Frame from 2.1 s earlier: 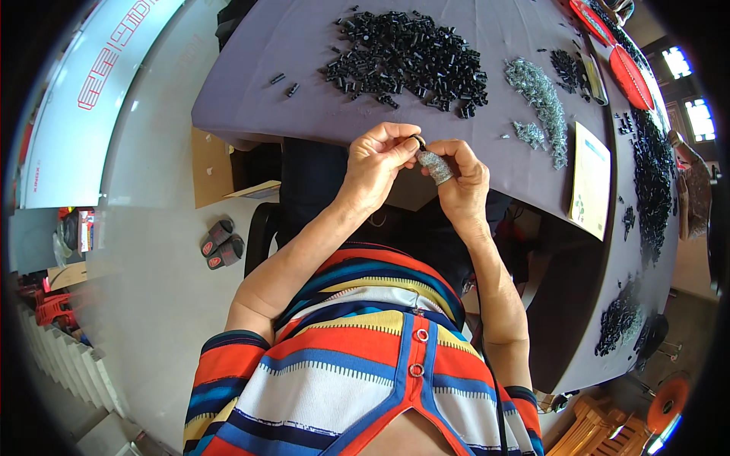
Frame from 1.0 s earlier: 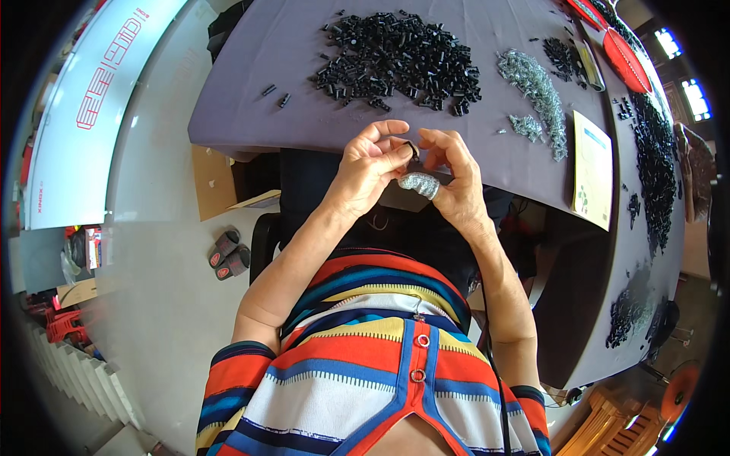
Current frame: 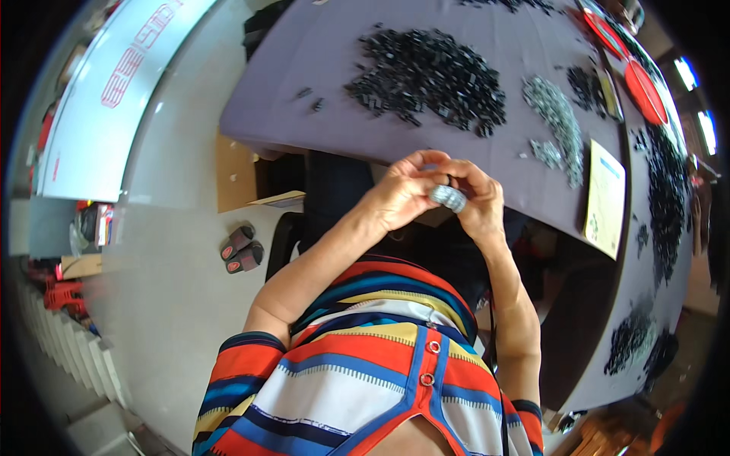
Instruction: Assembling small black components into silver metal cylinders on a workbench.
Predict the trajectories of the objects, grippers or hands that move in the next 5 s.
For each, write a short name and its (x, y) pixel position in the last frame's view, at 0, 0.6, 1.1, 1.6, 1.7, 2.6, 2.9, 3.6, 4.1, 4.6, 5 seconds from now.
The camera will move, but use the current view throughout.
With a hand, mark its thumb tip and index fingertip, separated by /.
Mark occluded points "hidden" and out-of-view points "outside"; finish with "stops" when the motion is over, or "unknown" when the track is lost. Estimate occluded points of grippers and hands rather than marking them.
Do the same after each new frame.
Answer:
left hand: (438, 176)/(444, 156) (354, 115)/(349, 108) (324, 97)/(320, 91) (301, 95)/(296, 99) (278, 101)/(279, 105) (232, 141)/(221, 130) (318, 117)/(324, 107) (498, 148)/(501, 144) (494, 141)/(489, 145) stops
right hand: (436, 188)/(441, 171) (461, 171)/(463, 153) (460, 171)/(458, 159) (461, 172)/(460, 161) (461, 172)/(460, 161) (524, 164)/(521, 151) (525, 168)/(521, 153) (503, 160)/(505, 149) (499, 159)/(507, 146) (517, 162)/(520, 145) (505, 163)/(505, 148)

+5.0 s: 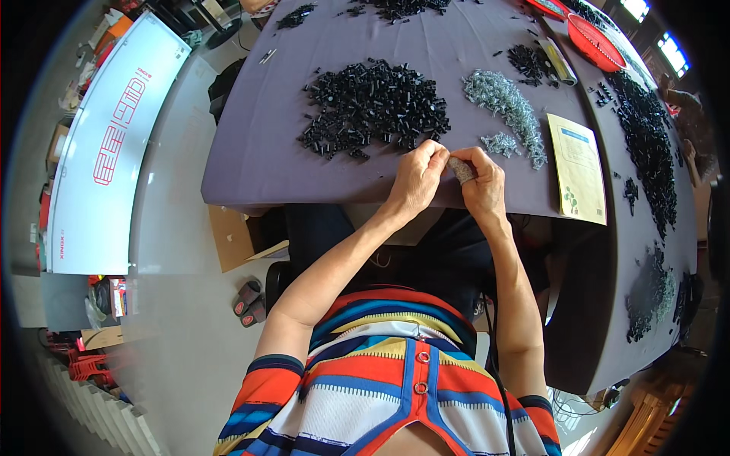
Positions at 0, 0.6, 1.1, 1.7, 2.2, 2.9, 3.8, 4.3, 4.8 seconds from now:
small black cylinder housing: hidden hidden hidden hidden (411, 140) (418, 171) (390, 174) stops
left hand: (443, 151)/(442, 157) (409, 160)/(410, 130) (372, 151)/(381, 144) (415, 141)/(417, 129) (412, 142)/(414, 134) (419, 176)/(418, 168) (389, 180)/(390, 172) (390, 180)/(393, 173) (385, 175)/(393, 170)
right hand: (462, 167)/(457, 153) (462, 169)/(457, 153) (462, 170)/(456, 154) (459, 169)/(455, 154) (457, 171)/(449, 155) (443, 180)/(430, 163) (436, 159)/(421, 146) (426, 147)/(413, 141) (412, 174)/(410, 164)

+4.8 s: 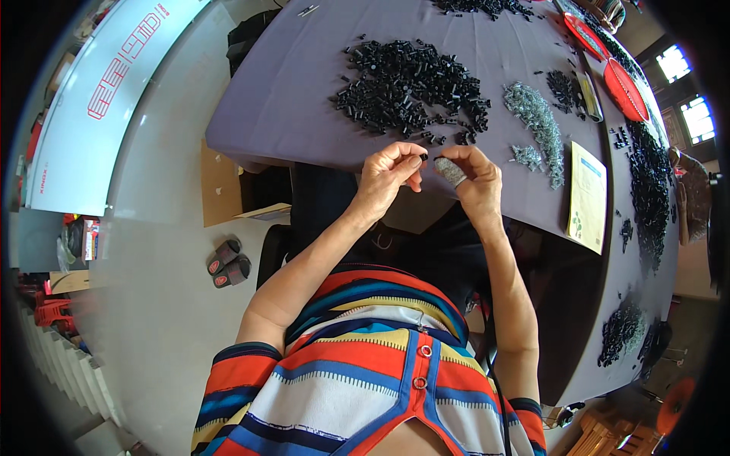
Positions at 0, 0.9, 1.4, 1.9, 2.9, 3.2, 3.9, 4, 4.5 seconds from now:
small black cylinder housing: (423, 157) (427, 157) (432, 159) (431, 162) (433, 171) (437, 175) (439, 178) (438, 177) (380, 150)
left hand: (418, 157)/(426, 154) (422, 158)/(428, 151) (423, 157)/(428, 147) (424, 159)/(430, 152) (426, 167)/(426, 147) (430, 169)/(431, 152) (425, 173)/(429, 155) (423, 172)/(427, 155) (340, 123)/(340, 116)
right hand: (443, 163)/(444, 153) (436, 174)/(438, 165) (446, 178)/(441, 166) (448, 184)/(440, 169) (424, 187)/(433, 158) (417, 193)/(429, 165) (416, 186)/(430, 172) (415, 188)/(427, 170) (513, 173)/(507, 157)

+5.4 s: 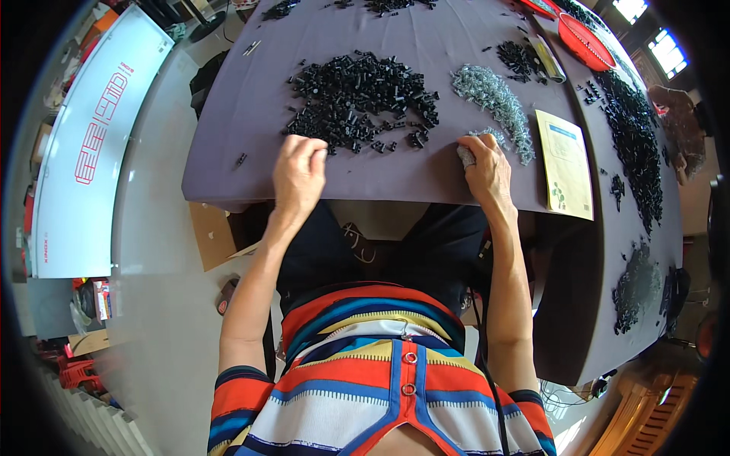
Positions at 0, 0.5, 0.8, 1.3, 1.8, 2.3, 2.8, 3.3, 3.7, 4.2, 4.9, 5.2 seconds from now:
small black cylinder housing: hidden hidden hidden hidden (411, 150) (402, 164) (392, 178) (378, 179) (367, 179) (358, 169) (360, 172) (371, 178)
left hand: (320, 151)/(320, 147) (379, 134)/(379, 130) (398, 126)/(400, 117) (399, 123)/(404, 116) (406, 143)/(408, 136) (400, 172)/(403, 159) (388, 182)/(395, 167) (385, 194)/(387, 174) (369, 187)/(366, 176) (359, 175)/(362, 165) (356, 173)/(361, 170) (366, 175)/(376, 174)
right hand: (475, 159)/(465, 141) (470, 158)/(466, 147) (466, 157)/(462, 143) (460, 155)/(462, 147) (426, 171)/(422, 155) (419, 177)/(414, 161) (413, 185)/(406, 171) (394, 193)/(397, 181) (395, 159)/(397, 145) (390, 164)/(386, 155) (405, 184)/(386, 170) (405, 191)/(384, 173)

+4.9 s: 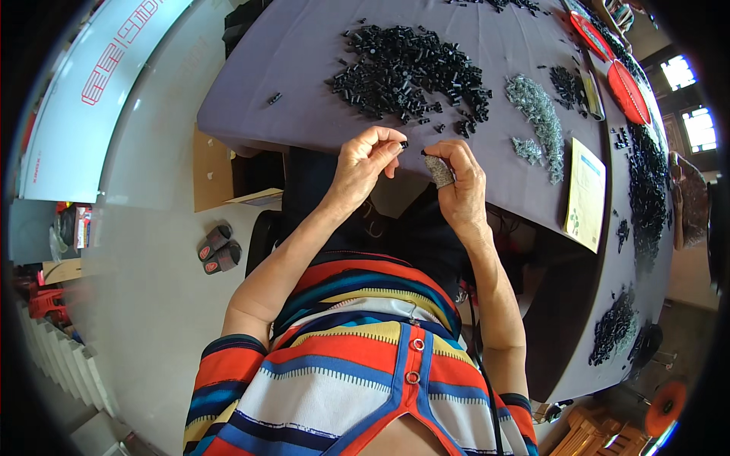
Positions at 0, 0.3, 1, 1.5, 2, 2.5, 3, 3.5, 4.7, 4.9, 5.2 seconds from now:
small black cylinder housing: (404, 144) (414, 154) (419, 152) (418, 153) (419, 155) (420, 162) (426, 173) (422, 175) hidden hidden (295, 93)
left hand: (400, 144)/(404, 142) (411, 149)/(419, 151) (412, 151)/(417, 143) (412, 149)/(415, 141) (413, 152)/(417, 143) (413, 156)/(409, 133) (421, 170)/(421, 145) (418, 170)/(417, 149) (309, 104)/(312, 94) (353, 119)/(352, 113) (494, 392)/(513, 402)
right hand: (445, 169)/(433, 150) (444, 175)/(431, 152) (440, 174)/(436, 155) (437, 179)/(431, 157) (435, 183)/(427, 163) (409, 186)/(424, 145) (407, 191)/(421, 164) (408, 189)/(417, 168) (518, 168)/(513, 155) (527, 170)/(522, 154) (519, 172)/(514, 154)

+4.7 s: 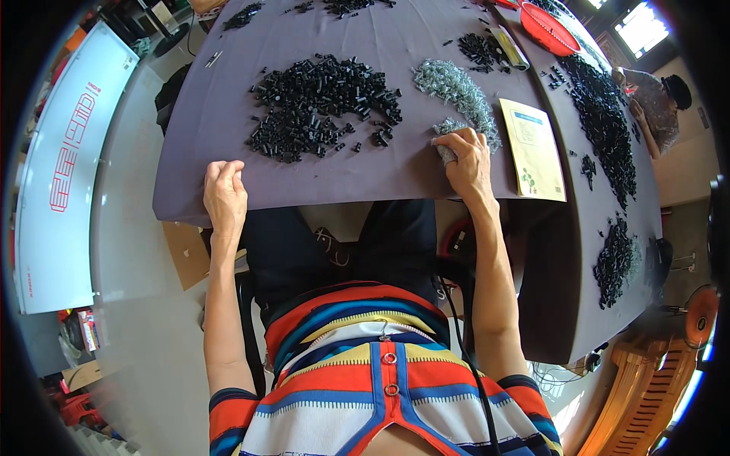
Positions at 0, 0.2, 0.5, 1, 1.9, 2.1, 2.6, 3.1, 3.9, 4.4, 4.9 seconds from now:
small black cylinder housing: hidden hidden hidden hidden hidden hidden hidden hidden hidden (367, 138) (370, 167)
left hand: (238, 168)/(238, 158) (270, 173)/(267, 169) (411, 401)/(426, 410) outside (414, 188)/(416, 184) (424, 161)/(427, 158) (431, 145)/(430, 150) (409, 149)/(409, 159) (361, 127)/(349, 122) (366, 140)/(365, 135) (360, 161)/(364, 158)
right hand: (452, 152)/(443, 141) (462, 150)/(451, 137) (455, 155)/(443, 141) (455, 155)/(444, 141) (463, 151)/(451, 136) (459, 150)/(450, 133) (445, 153)/(439, 138) (427, 160)/(422, 145) (405, 168)/(402, 161) (396, 166)/(393, 158) (388, 175)/(381, 164)

